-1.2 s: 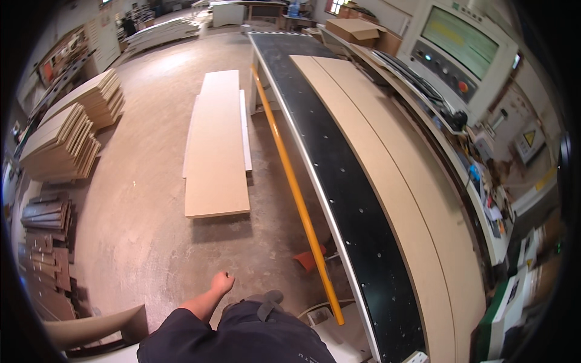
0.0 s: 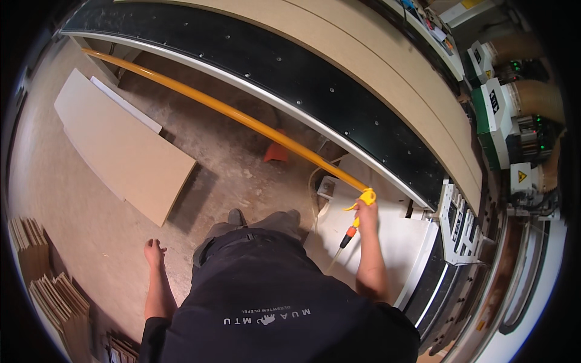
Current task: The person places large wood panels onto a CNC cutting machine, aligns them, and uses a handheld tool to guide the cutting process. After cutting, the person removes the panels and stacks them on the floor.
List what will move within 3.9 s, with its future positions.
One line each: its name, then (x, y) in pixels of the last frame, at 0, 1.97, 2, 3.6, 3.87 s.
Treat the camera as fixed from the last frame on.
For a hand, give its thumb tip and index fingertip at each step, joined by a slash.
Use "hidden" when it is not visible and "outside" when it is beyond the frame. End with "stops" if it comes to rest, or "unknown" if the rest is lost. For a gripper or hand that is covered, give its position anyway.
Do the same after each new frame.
grooved wood panel with holes: (377, 56) (377, 56) (377, 56) (184, 26) (160, 38)
yellow air blow gun: (363, 201) (180, 159) (180, 159) hidden hidden
right hand: (358, 199)/(359, 200) (367, 112)/(366, 108) (365, 100)/(364, 97) (320, 16)/(326, 12) (276, 3)/(283, 2)

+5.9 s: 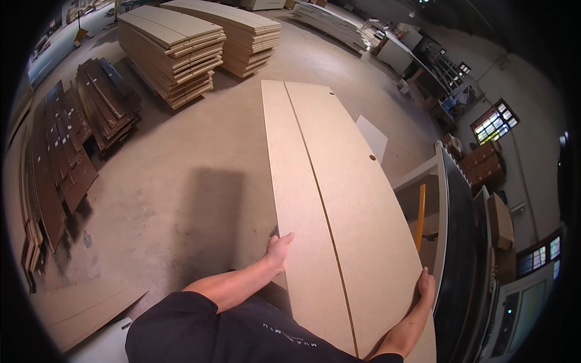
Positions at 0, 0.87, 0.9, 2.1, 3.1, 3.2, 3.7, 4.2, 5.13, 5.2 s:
grooved wood panel with holes: (347, 231) (314, 80) (312, 78) (275, 23) (241, 2) (237, 8) (246, 11) outside stops
left hand: (291, 233)/(296, 235) (267, 100)/(269, 105) (265, 97)/(268, 102) (256, 34)/(256, 36) (228, 23)/(224, 21) (224, 23)/(221, 21) (224, 26)/(221, 23) (221, 27)/(218, 23) (238, 38)/(237, 43) (240, 37)/(239, 42)
right hand: (427, 266)/(424, 278) (387, 112)/(390, 125) (384, 106)/(387, 119) (318, 39)/(323, 46) (251, 26)/(249, 22) (263, 28)/(262, 24) (304, 49)/(296, 52) (292, 40)/(289, 44) (293, 36)/(296, 38) (292, 34)/(294, 35)

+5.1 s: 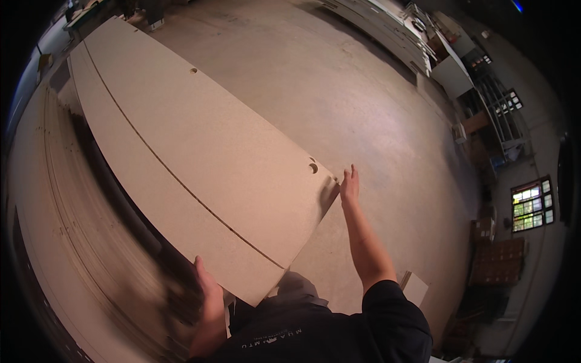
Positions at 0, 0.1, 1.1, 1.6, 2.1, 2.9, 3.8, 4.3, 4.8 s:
grooved wood panel with holes: (163, 134) (165, 136) (148, 110) (150, 115) (149, 114) (143, 109) stops
left hand: (194, 257)/(197, 251) (198, 259)/(202, 252) (193, 265)/(198, 253) (197, 268)/(203, 255) (192, 258)/(198, 247) outside outside outside outside
right hand: (345, 171)/(351, 166) (343, 158)/(346, 153) (301, 149)/(293, 152) (303, 148)/(295, 151) (297, 144)/(292, 148) outside outside outside unknown

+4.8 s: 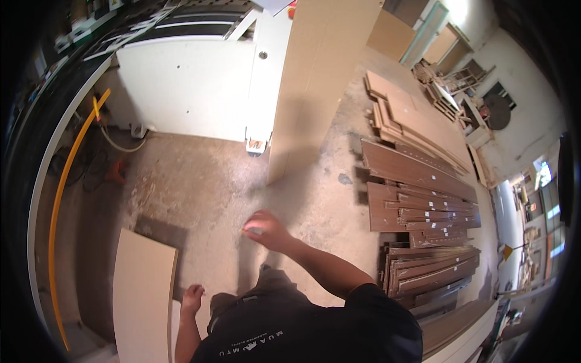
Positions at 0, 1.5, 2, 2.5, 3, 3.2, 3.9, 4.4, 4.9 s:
cigarette: (247, 231) (209, 237) (219, 250) (223, 251) (221, 248) (221, 249) (222, 246) (212, 243) hidden
left hand: (201, 288)/(201, 287) (159, 257)/(162, 259) (164, 270)/(167, 271) (164, 265)/(166, 267) (165, 269)/(168, 270) (166, 269)/(169, 271) (169, 267)/(172, 269) (169, 269)/(172, 270) (172, 274)/(170, 274)
right hand: (247, 234)/(248, 229) (212, 239)/(214, 237) (222, 252)/(224, 251) (224, 253)/(227, 252) (224, 251)/(226, 250) (224, 252)/(226, 251) (224, 250)/(226, 249) (214, 245)/(216, 243) (203, 239)/(203, 236)

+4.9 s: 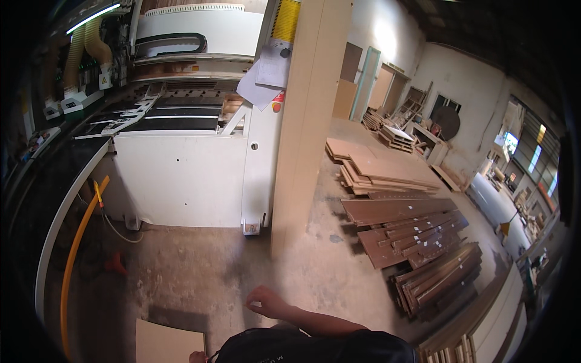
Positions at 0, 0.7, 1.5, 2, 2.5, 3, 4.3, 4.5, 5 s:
plain wood panel: (166, 347) (166, 347) (166, 347) (166, 347) (166, 347) (166, 347) (166, 347) outside outside
left hand: (207, 355)/(204, 355) (204, 351)/(209, 355) (207, 354)/(204, 356) (209, 362)/(205, 362) outside (163, 319)/(166, 318) (223, 339)/(231, 341) (220, 343)/(228, 341) (236, 344)/(240, 340)
right hand: (250, 306)/(249, 303) (248, 306)/(249, 303) (248, 305)/(248, 302) (223, 297)/(224, 294) (170, 247)/(171, 254) (130, 197)/(130, 204) (145, 320)/(142, 320) (146, 327)/(139, 326) (161, 320)/(156, 319)

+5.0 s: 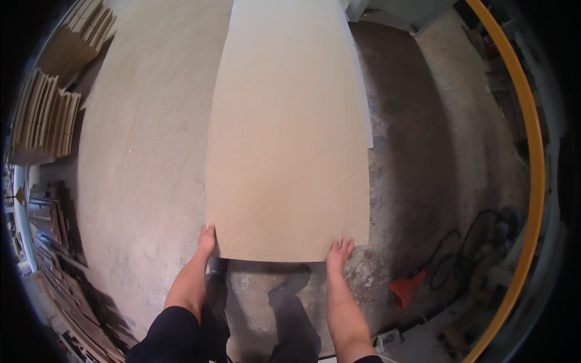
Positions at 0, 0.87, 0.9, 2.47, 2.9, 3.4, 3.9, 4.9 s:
plain wood panel: (290, 95) (176, 13) (154, 8) hidden hidden outside (175, 228) outside
left hand: (213, 223)/(212, 226) (215, 311)/(225, 311) (213, 312)/(223, 312) unknown
right hand: (336, 242)/(346, 238) (314, 332)/(312, 320) (307, 334)/(306, 321) unknown

